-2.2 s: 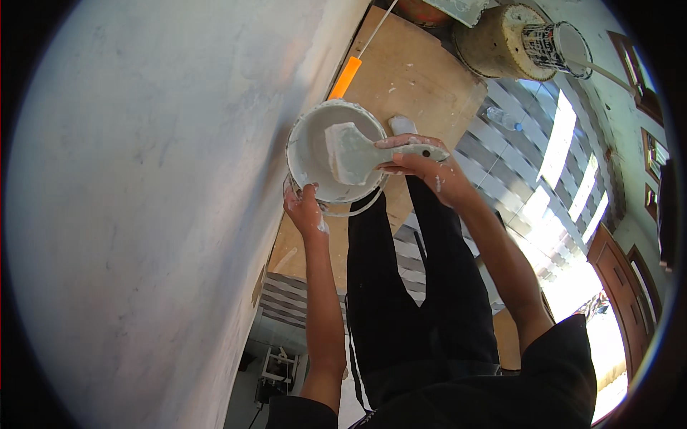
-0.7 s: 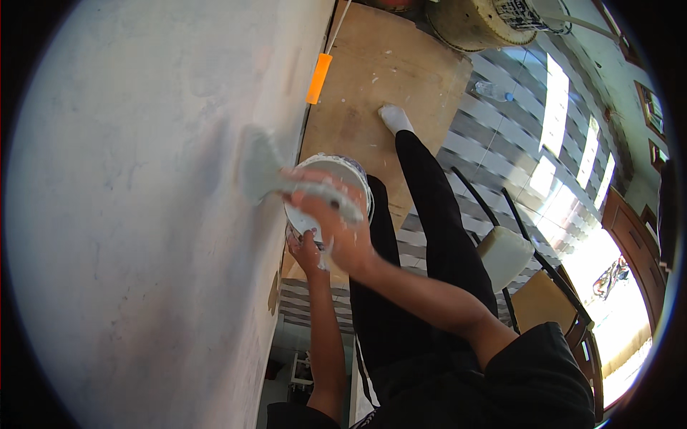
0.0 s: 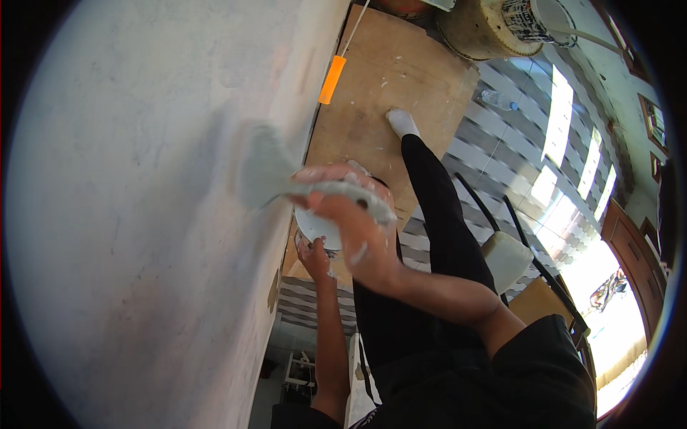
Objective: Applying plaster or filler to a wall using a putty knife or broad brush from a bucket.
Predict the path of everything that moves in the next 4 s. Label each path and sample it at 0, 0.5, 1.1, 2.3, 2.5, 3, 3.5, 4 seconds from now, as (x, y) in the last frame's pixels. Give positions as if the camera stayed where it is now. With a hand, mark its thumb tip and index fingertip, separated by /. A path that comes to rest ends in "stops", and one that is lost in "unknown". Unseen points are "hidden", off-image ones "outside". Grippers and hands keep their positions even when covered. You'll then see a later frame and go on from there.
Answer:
small white paint bucket: (333, 209) (335, 215) (339, 215) (343, 223) (338, 231) (330, 233) (326, 243) (371, 287)
wide grey-green paintbrush: (303, 184) (263, 165) (306, 121) (236, 148) (222, 192) (254, 144) (347, 162) (444, 333)
left hand: (319, 237)/(306, 227) (322, 237)/(307, 232) (323, 243)/(306, 230) (319, 250)/(307, 237) (314, 257)/(299, 241) (304, 263)/(289, 247) (298, 276)/(282, 258) (311, 320)/(285, 291)
right hand: (315, 197)/(299, 188) (274, 173)/(262, 158) (310, 131)/(302, 121) (233, 163)/(223, 154) (270, 193)/(241, 178) (289, 152)/(272, 139) (382, 165)/(360, 147) (457, 337)/(442, 327)

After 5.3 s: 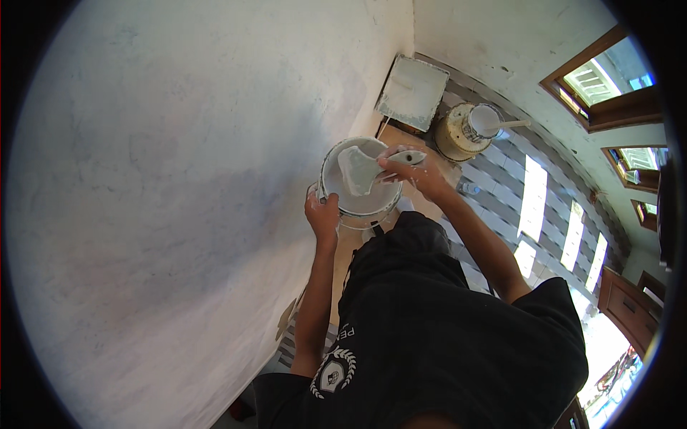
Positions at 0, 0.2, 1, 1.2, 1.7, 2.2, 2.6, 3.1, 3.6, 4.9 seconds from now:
small white paint bucket: (362, 178) (359, 173) (349, 168) (348, 168) (347, 176) (348, 175) (351, 172) (350, 184) (342, 219) (341, 242)
wide grey-green paintbrush: (378, 166) (380, 160) (369, 168) (369, 172) (368, 171) (381, 166) (385, 144) (358, 110) (355, 122) (344, 114)
left hand: (331, 195)/(327, 185) (329, 191)/(323, 180) (322, 191)/(313, 180) (320, 192)/(312, 182) (319, 198)/(314, 191) (322, 196)/(317, 189) (324, 190)/(318, 180) (328, 203)/(319, 194) (331, 236)/(321, 230) (329, 256)/(328, 256)
right hand: (384, 164)/(379, 163) (392, 159)/(383, 152) (380, 173)/(372, 163) (376, 181)/(369, 172) (375, 175)/(371, 169) (388, 167)/(383, 161) (396, 138)/(389, 136) (364, 108)/(359, 107) (362, 121)/(356, 118) (346, 115)/(343, 111)

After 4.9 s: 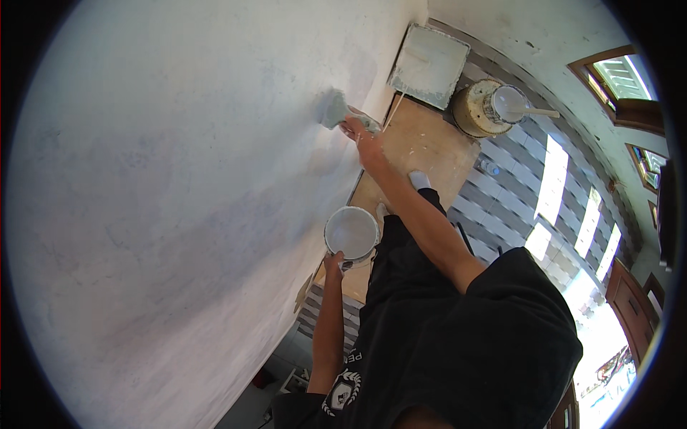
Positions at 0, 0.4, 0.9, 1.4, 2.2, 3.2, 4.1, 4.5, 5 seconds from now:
small white paint bucket: (352, 235) (355, 231) (352, 230) (346, 233) (342, 232) (343, 229) (347, 223) (349, 220) (349, 218)
wide grey-green paintbrush: (347, 114) (367, 114) (319, 142) (355, 121) (352, 111) (330, 97) (315, 96) (323, 104) (299, 92)
left hand: (340, 251)/(340, 248) (344, 249)/(340, 248) (341, 253)/(335, 246) (338, 254)/(332, 250) (334, 255)/(326, 252) (334, 252)/(326, 249) (336, 248)/(329, 246) (337, 245)/(330, 243) (336, 239)/(328, 235)
right hand: (349, 116)/(346, 108) (370, 115)/(364, 107) (322, 148)/(320, 133) (363, 120)/(356, 114) (357, 112)/(349, 102) (341, 97)/(332, 88) (327, 96)/(316, 86) (328, 101)/(318, 95) (306, 81)/(309, 85)

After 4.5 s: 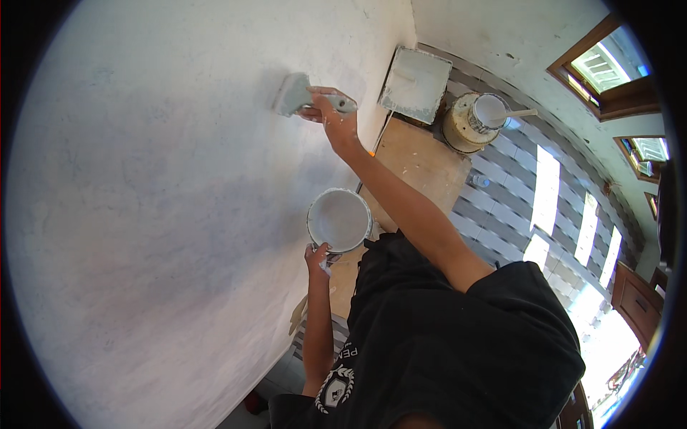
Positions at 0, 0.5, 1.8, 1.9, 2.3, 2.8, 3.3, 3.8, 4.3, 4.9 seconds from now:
small white paint bucket: (339, 221) (339, 218) (346, 207) (348, 207) (344, 206) (340, 208) (343, 205) (334, 192) (333, 186) (331, 181)
wide grey-green paintbrush: (310, 98) (292, 90) (350, 201) (350, 198) (346, 195) (354, 211) (342, 255) (339, 221) (345, 203) (349, 183)
left hand: (327, 244)/(321, 243) (326, 238)/(320, 235) (326, 228)/(318, 227) (328, 228)/(320, 225) (325, 226)/(315, 225) (319, 229)/(313, 222) (319, 227)/(314, 218) (317, 223)/(310, 216) (318, 218)/(311, 213) (317, 214)/(309, 207)
right hand: (313, 94)/(307, 91) (298, 82)/(301, 85) (345, 203)/(352, 199) (345, 200)/(353, 196) (338, 197)/(342, 194) (363, 217)/(357, 202) (356, 269)/(344, 252) (358, 234)/(338, 224) (363, 214)/(346, 207) (363, 189)/(352, 182)

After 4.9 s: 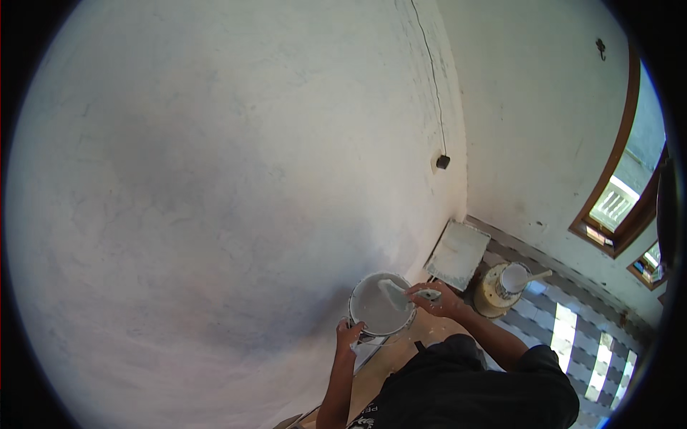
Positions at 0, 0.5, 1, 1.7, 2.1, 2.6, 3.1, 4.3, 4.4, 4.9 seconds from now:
wide grey-green paintbrush: (406, 294) (408, 286) (408, 279) (386, 217) (355, 135) (344, 103) hidden hidden hidden outside
right hand: (414, 299)/(408, 294) (414, 283)/(409, 282) (420, 268)/(413, 270) (411, 204)/(397, 203) (384, 123)/(368, 120) (357, 91)/(351, 88) outside/(306, 5) outside outside outside

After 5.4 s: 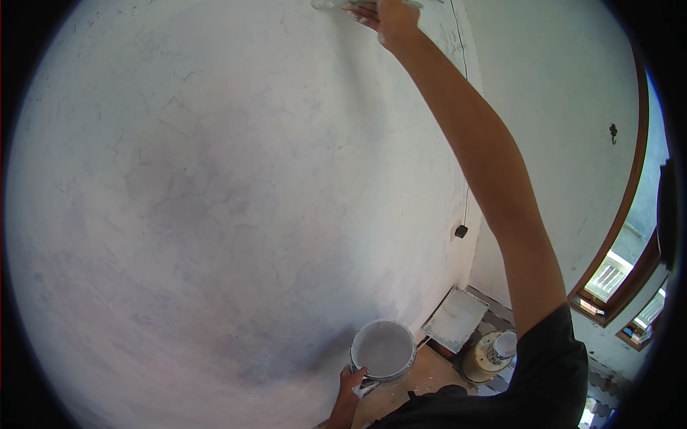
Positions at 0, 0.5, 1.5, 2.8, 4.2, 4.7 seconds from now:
small white paint bucket: (383, 351) (380, 350) (380, 352) (382, 353) (373, 362) (360, 371)
wide grey-green paintbrush: (368, 3) (358, 2) (358, 55) hidden (297, 31) (230, 212)
left hand: (364, 369)/(360, 367) (363, 369)/(358, 368) (364, 371)/(358, 371) (362, 372)/(356, 371) (353, 380)/(346, 379) (338, 386)/(333, 384)
right hand: outside (345, 4)/outside (373, 72)/(355, 48) (288, 3)/outside (288, 35)/(298, 35) (239, 212)/(215, 201)

